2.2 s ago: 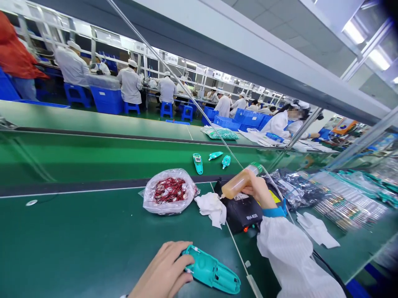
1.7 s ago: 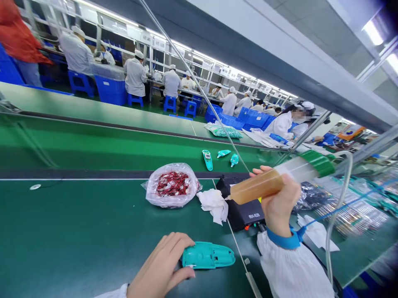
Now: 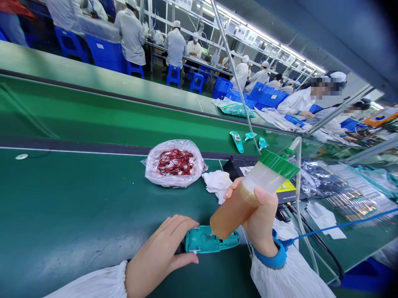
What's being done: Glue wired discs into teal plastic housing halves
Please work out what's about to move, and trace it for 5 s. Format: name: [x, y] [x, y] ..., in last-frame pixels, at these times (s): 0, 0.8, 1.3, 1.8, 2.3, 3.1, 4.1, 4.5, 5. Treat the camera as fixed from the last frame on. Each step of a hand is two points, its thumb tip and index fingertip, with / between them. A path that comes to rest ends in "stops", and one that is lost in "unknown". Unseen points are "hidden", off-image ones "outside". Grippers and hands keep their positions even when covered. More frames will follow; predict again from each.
amber glue syringe with green cap: [250, 196] [260, 196] [257, 199] [257, 205] [264, 216] [266, 232] [264, 224] [266, 223] [257, 213]
right hand: [254, 187]/[241, 187] [261, 195]/[251, 182] [259, 198]/[248, 181] [257, 215]/[246, 186] [255, 235]/[249, 193] [260, 249]/[256, 204] [259, 230]/[252, 199] [262, 233]/[256, 201] [262, 219]/[251, 194]

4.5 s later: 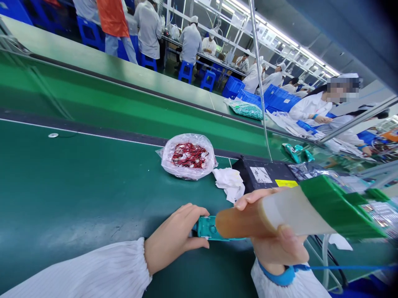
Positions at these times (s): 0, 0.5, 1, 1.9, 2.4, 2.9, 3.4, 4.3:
amber glue syringe with green cap: [286, 214] [278, 204] [276, 201] [273, 199] [272, 198] stops
teal plastic housing half: [216, 229] [218, 231] [221, 231] [221, 233] stops
right hand: [282, 222]/[276, 194] [283, 210]/[271, 187] [280, 205]/[268, 189] [277, 202]/[265, 184] [275, 197]/[264, 182] [277, 192]/[265, 182] [273, 192]/[261, 185] [271, 192]/[262, 181]

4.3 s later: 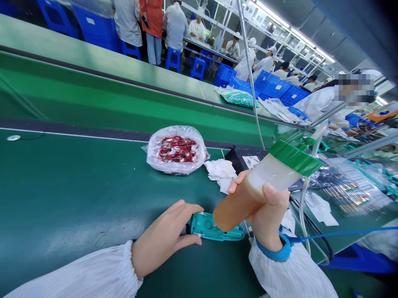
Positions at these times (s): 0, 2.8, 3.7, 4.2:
amber glue syringe with green cap: [261, 187] [283, 188] [258, 197] [252, 198]
teal plastic housing half: [216, 228] [201, 195] stops
teal plastic housing half: hidden [188, 250] [207, 248] [206, 248]
left hand: [199, 239]/[204, 216] [169, 274]/[181, 239] [205, 270]/[205, 233] [205, 271]/[204, 234]
right hand: [261, 184]/[251, 172] [307, 177]/[282, 170] [265, 192]/[248, 188] [258, 191]/[239, 186]

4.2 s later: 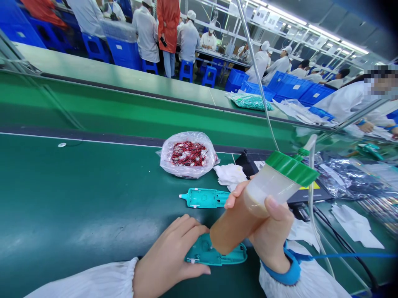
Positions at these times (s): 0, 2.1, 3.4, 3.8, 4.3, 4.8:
amber glue syringe with green cap: [259, 202] [268, 229] [262, 212] [269, 210] [261, 208] [274, 210]
left hand: [213, 276]/[213, 238] [213, 284]/[208, 243] [213, 277]/[209, 241] [212, 275]/[209, 241] stops
right hand: [265, 195]/[246, 189] [278, 244]/[249, 199] [273, 221]/[256, 191] [276, 219]/[264, 190] [265, 212]/[252, 191] [285, 215]/[264, 185]

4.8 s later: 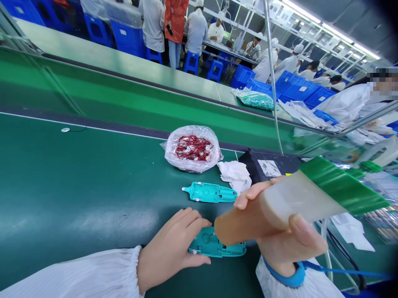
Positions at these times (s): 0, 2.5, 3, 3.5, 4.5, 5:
amber glue syringe with green cap: [286, 206] [295, 186] [294, 186] stops
teal plastic housing half: [217, 245] [212, 205] stops
right hand: [298, 211]/[276, 181] [332, 172]/[302, 170] unknown

